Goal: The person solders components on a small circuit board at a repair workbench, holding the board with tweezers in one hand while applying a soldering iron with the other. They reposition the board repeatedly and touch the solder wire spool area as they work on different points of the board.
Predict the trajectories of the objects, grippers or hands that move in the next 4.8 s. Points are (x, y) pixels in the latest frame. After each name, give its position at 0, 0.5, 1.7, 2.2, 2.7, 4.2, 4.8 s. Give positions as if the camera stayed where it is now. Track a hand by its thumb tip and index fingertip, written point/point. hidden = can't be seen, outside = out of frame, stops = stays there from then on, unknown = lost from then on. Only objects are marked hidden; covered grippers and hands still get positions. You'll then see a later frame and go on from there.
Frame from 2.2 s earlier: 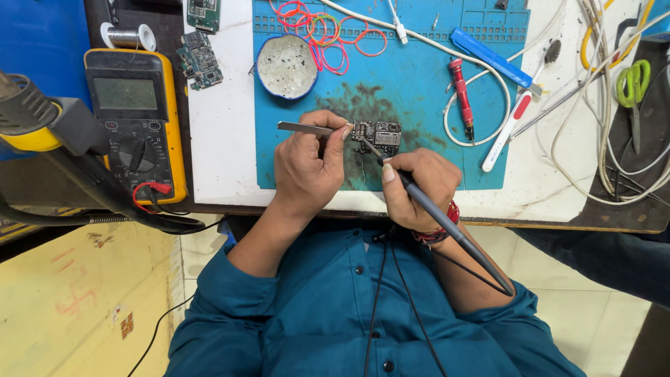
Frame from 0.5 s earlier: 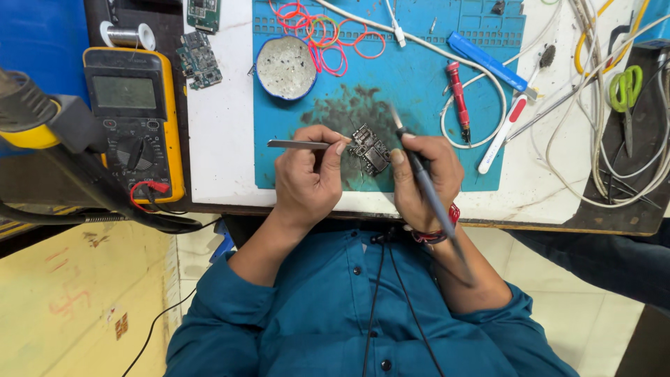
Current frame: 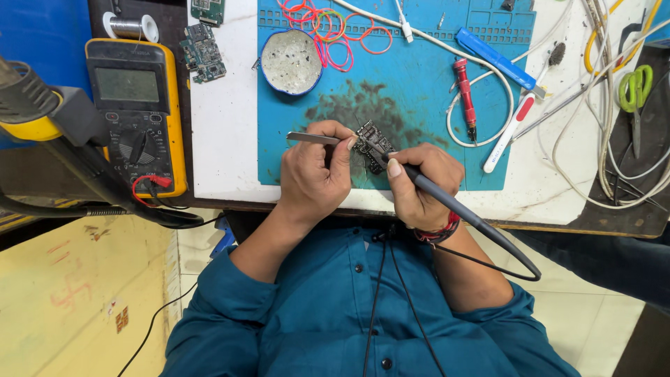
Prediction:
grey-handled soldering iron: (438, 193) (437, 194) (439, 194) (400, 180) (400, 182) (441, 189) (447, 191)
right hand: (393, 159)/(396, 158) (393, 160)/(395, 159) (392, 160)/(394, 158) (384, 164)/(386, 135) (366, 159)/(390, 126) (401, 152)/(407, 152) (407, 152)/(414, 151)

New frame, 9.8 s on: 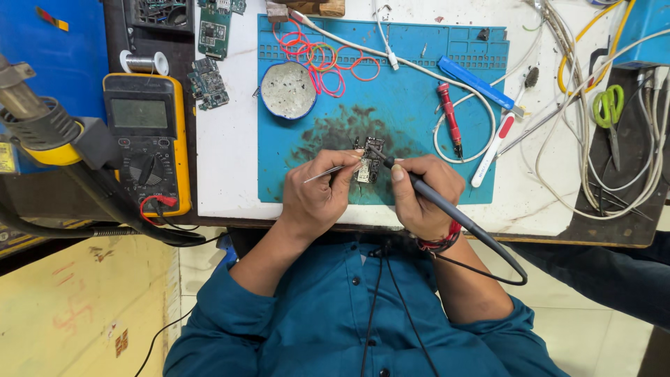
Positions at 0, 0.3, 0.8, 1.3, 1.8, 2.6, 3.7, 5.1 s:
metal tweezers: (332, 171) (330, 171) (331, 171) (331, 170) (329, 169) (330, 168) (315, 167) (329, 166)
grey-handled soldering iron: (437, 199) (436, 200) (437, 201) (437, 199) (436, 197) (436, 199) (389, 189) (439, 205)
right hand: (398, 166)/(402, 167) (396, 167)/(402, 170) (397, 167)/(403, 170) (399, 165)/(403, 166) (401, 163)/(403, 165) (398, 163)/(401, 155) (357, 177)/(382, 140) (400, 175)/(404, 175)

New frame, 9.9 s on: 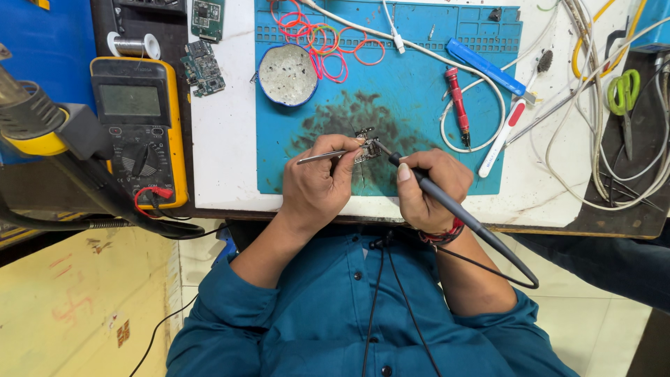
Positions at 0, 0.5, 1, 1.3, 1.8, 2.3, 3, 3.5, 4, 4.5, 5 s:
small black circuit board: (364, 146) (365, 146) (366, 145) (366, 145) (365, 146) (366, 146) (358, 149) (356, 134) stops
grey-handled soldering iron: (442, 197) (441, 196) (441, 195) (441, 195) (443, 196) (440, 196) (380, 176) (394, 175) (438, 194) stops
right hand: (404, 162)/(408, 164) (403, 162)/(406, 162) (403, 163)/(407, 162) (403, 161)/(407, 161) (406, 161)/(408, 161) (404, 163)/(407, 161) (371, 161)/(364, 126) (369, 155)/(384, 126) (406, 165)/(411, 163) stops

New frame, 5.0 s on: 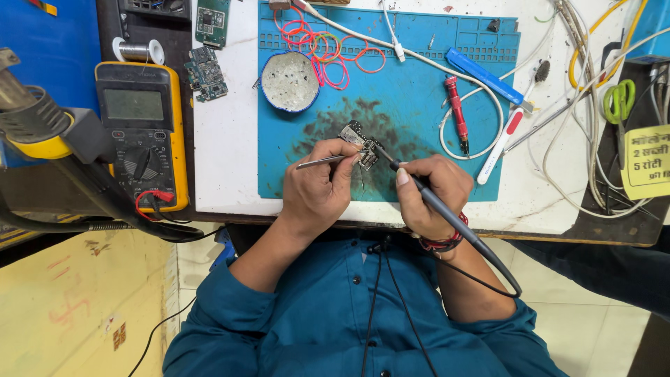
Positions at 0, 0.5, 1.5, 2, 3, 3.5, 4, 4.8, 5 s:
metal tweezers: (329, 160) (329, 159) (329, 141) (335, 146) stops
left hand: (356, 155)/(351, 150) (354, 155)/(350, 148) (360, 140)/(355, 136) (362, 144)/(356, 140) stops

